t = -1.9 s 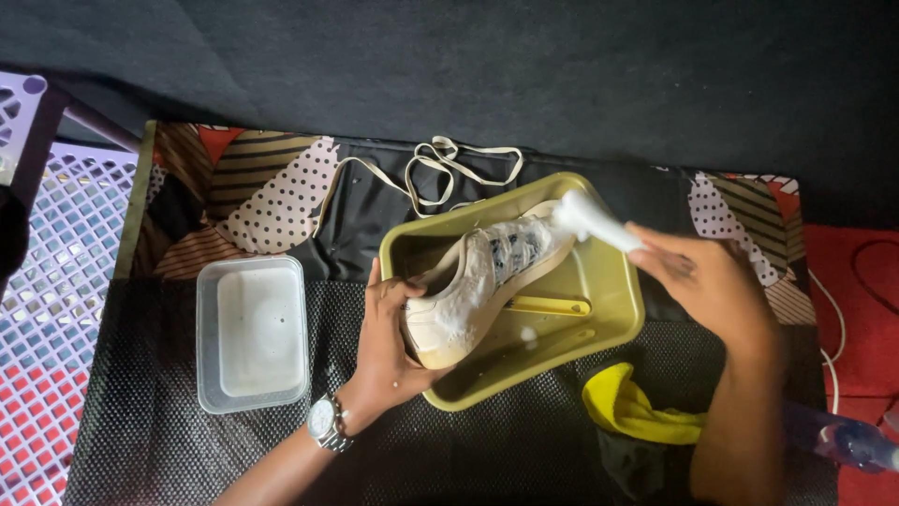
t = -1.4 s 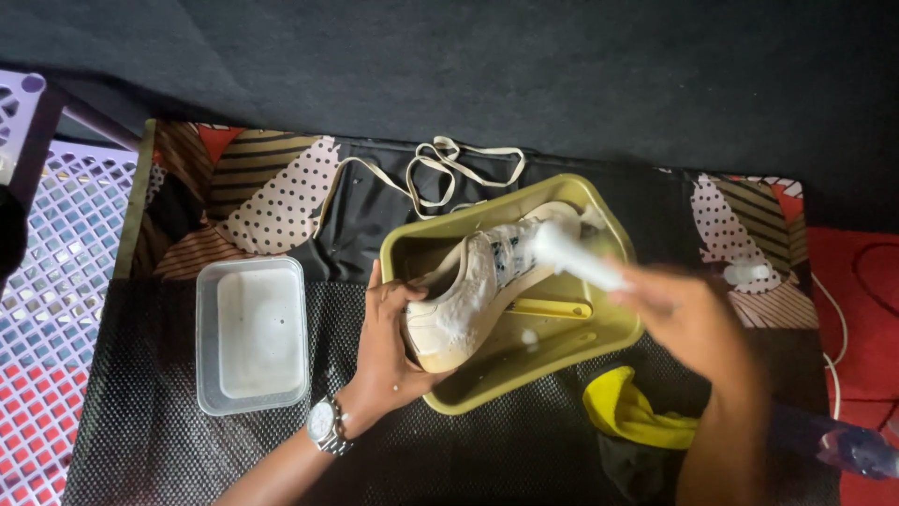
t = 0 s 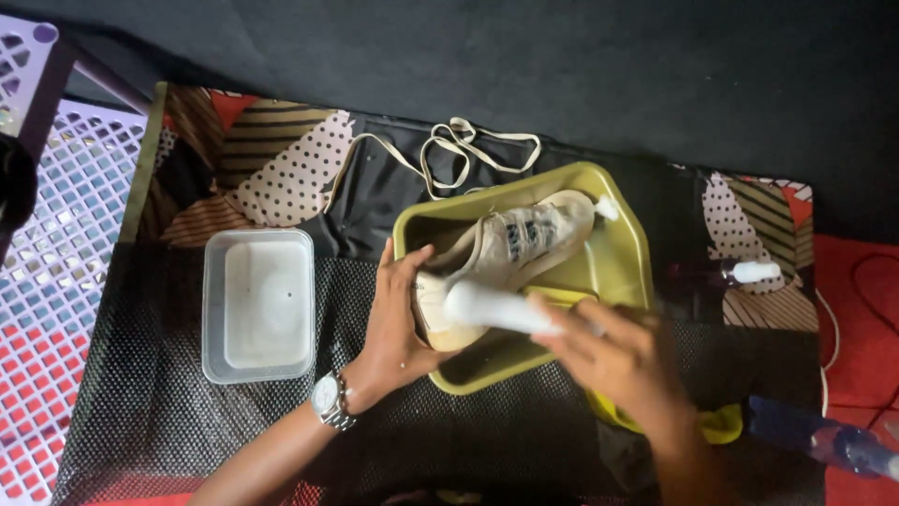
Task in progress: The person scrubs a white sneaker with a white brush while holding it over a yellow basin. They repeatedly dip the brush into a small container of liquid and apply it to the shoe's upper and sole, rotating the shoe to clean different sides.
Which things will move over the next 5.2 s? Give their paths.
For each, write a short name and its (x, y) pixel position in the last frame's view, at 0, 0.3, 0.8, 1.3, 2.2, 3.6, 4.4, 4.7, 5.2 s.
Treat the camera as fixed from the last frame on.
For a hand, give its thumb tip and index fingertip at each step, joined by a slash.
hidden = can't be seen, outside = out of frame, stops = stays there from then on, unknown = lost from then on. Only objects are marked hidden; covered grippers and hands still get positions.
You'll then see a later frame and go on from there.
white scrubbing brush: (501, 309) (476, 341) (479, 317) (481, 317) (471, 318) (573, 271) (587, 260) (585, 271) (579, 293)
right hand: (549, 325)/(540, 301) (539, 340)/(514, 320) (543, 319)/(527, 292) (543, 318)/(525, 296) (532, 315)/(513, 286) (593, 303)/(596, 270) (612, 314)/(617, 270) (609, 327)/(616, 279) (607, 332)/(607, 290)

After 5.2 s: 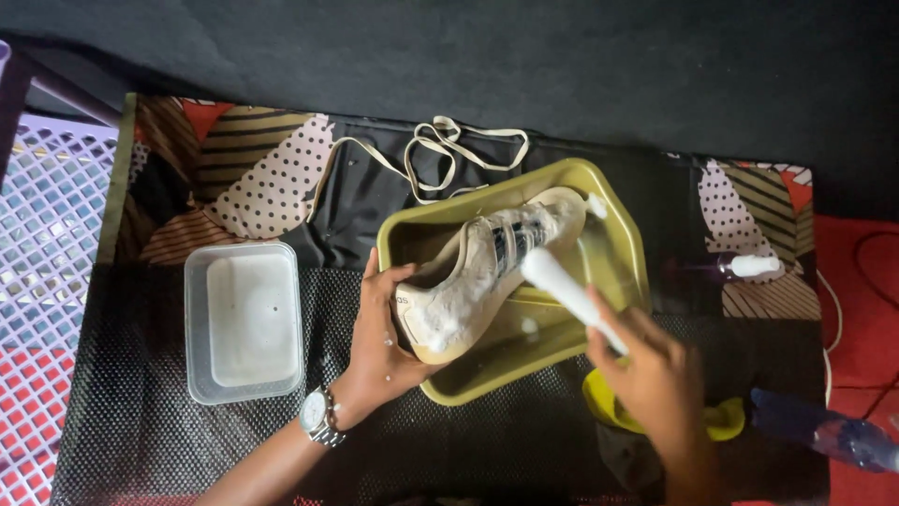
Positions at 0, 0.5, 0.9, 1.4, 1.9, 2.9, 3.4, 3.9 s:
white scrubbing brush: (569, 294) (586, 269) (537, 297) (550, 272) (559, 241) (569, 248) (608, 229) (608, 234)
left hand: (458, 349)/(410, 268) (459, 350)/(413, 268) (460, 351)/(416, 269) (459, 356)/(421, 280) stops
right hand: (599, 332)/(596, 290) (609, 311)/(608, 269) (573, 338)/(562, 296) (593, 309)/(575, 273) (598, 274)/(575, 227) (607, 286)/(592, 249) (641, 269)/(638, 231) (639, 269)/(640, 234)

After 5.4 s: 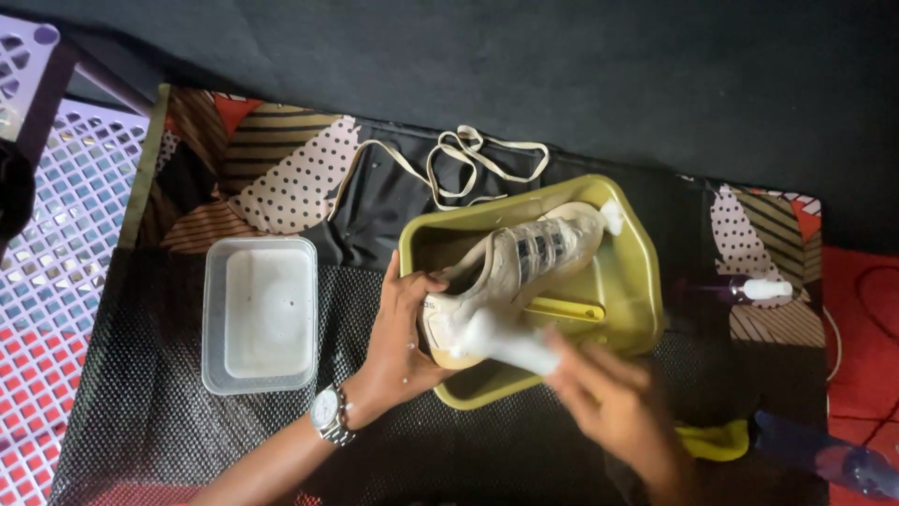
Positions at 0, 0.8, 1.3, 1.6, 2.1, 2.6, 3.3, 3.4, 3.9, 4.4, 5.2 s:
white sneaker with dark stripes: (504, 278) (505, 280) (504, 280) (505, 281) (503, 283) (502, 287) (501, 288) (501, 287) (510, 286) (507, 287) (463, 238)
white scrubbing brush: (511, 346) (500, 332) (471, 367) (526, 318) (582, 275) (607, 270) (629, 244) (614, 256) (656, 236) (669, 251) (660, 252)
left hand: (471, 356)/(441, 282) (473, 356)/(443, 277) (471, 354)/(440, 269) (472, 358)/(439, 270) (473, 357)/(438, 275) (475, 357)/(441, 281) (474, 355)/(442, 282) (473, 357)/(439, 283) (463, 373)/(450, 271) (434, 386)/(456, 338) (416, 335)/(398, 308)
right hand: (555, 374)/(549, 329) (550, 340)/(545, 307) (532, 371)/(510, 327) (568, 330)/(563, 299) (606, 308)/(610, 273) (629, 307)/(636, 278) (658, 279)/(661, 245) (646, 290)/(640, 259) (666, 289)/(687, 257) (663, 297)/(682, 271) (655, 296)/(676, 271)

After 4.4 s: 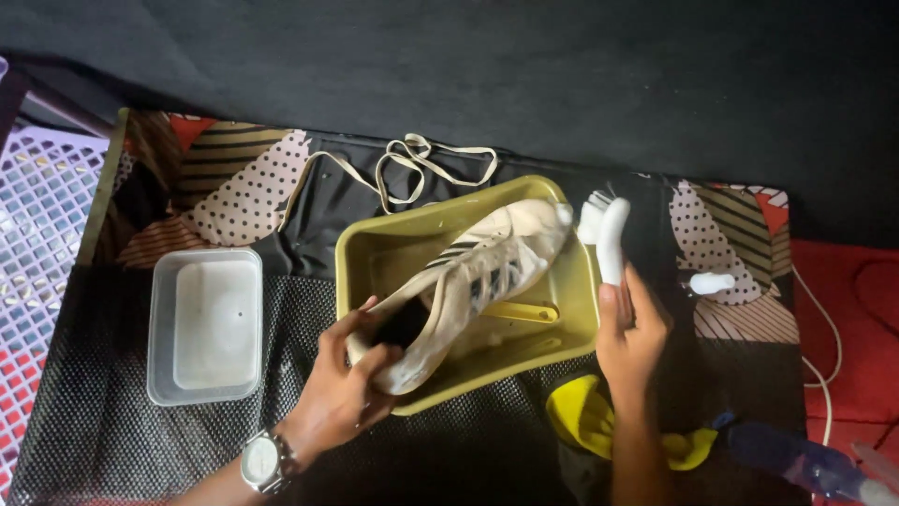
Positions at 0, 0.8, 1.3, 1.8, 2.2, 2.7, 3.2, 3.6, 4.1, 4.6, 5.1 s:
white sneaker with dark stripes: (457, 291) (402, 245) (422, 267) (424, 276) (428, 280) (434, 289) (439, 272) (442, 265) (440, 272) (444, 271) (449, 273)
white scrubbing brush: (608, 246) (601, 248) (584, 257) (586, 263) (566, 296) (583, 281) (534, 308) (517, 297) (522, 300) (540, 288) (542, 280)
left hand: (389, 394)/(401, 344) (364, 343)/(330, 316) (341, 371)/(333, 322) (365, 352)/(345, 386) (361, 358)/(347, 382) (371, 368)/(357, 387) (387, 371)/(334, 369) (392, 379)/(367, 354) (381, 378)/(351, 345) (392, 367)/(377, 362) (408, 383)/(382, 353)
right hand: (605, 292)/(622, 265) (600, 292)/(619, 265) (602, 300)/(606, 263) (614, 302)/(615, 260) (593, 325)/(592, 290) (618, 312)/(612, 270) (563, 336)/(563, 300) (544, 336)/(550, 290) (550, 339)/(549, 289) (563, 325)/(569, 283) (557, 315)/(565, 277)

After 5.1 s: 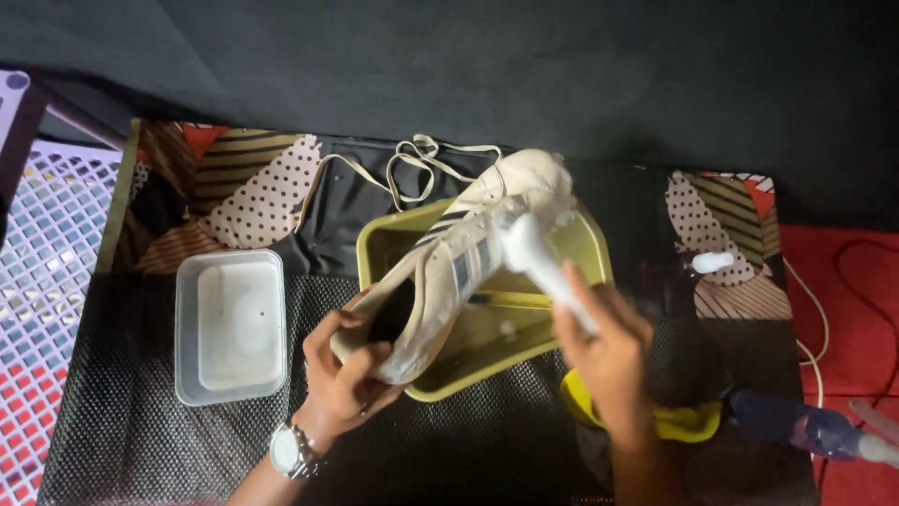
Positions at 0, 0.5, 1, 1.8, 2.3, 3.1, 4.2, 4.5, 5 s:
white sneaker with dark stripes: (454, 264) (461, 267) (470, 267) (447, 286) (444, 293) (453, 295) (441, 293) (438, 303) (459, 314)
white scrubbing brush: (546, 268) (538, 268) (479, 337) (426, 382) (462, 326) (490, 313) (537, 256) (543, 263) (533, 271)
yellow plastic basin: (487, 288) (487, 288) (487, 288) (487, 288) (487, 288) (487, 288) (487, 288) (486, 293) (492, 307)
left hand: (415, 374)/(389, 345) (420, 367)/(377, 305) (421, 372)/(392, 302) (419, 354)/(387, 281) (421, 377)/(377, 294) (423, 390)/(390, 316) (437, 364)/(369, 282) (420, 377)/(361, 272) (430, 398)/(397, 288)
right hand: (561, 303)/(570, 265) (555, 300)/(556, 263) (521, 358)/(517, 320) (483, 378)/(463, 354) (493, 345)/(476, 317) (523, 342)/(515, 304) (545, 285)/(554, 255) (568, 314)/(564, 284) (546, 304)/(550, 264)

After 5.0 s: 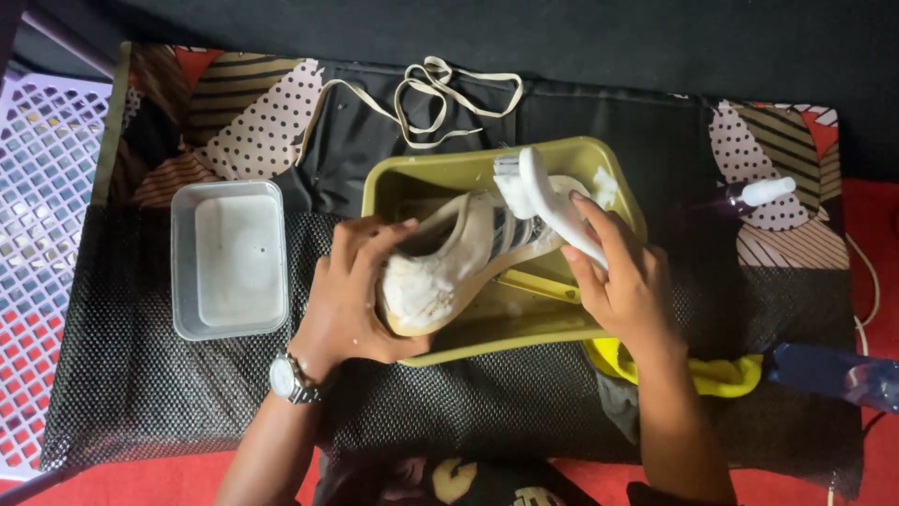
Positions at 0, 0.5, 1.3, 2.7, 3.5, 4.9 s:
white sneaker with dark stripes: (472, 253) (464, 243) (458, 243) (462, 240) (466, 243) (460, 227)
white scrubbing brush: (553, 209) (548, 203) (530, 214) (558, 225) (547, 239) (510, 271)
left hand: (439, 340)/(405, 222) (440, 324)/(392, 204) (427, 323)/(377, 230) (430, 323)/(385, 241) (434, 329)/(388, 241) (437, 303)/(390, 214)
right hand: (566, 246)/(573, 201) (560, 247)/(561, 201) (563, 253)/(558, 216) (578, 275)/(579, 233) (570, 288)/(570, 237) (539, 313)/(530, 263)

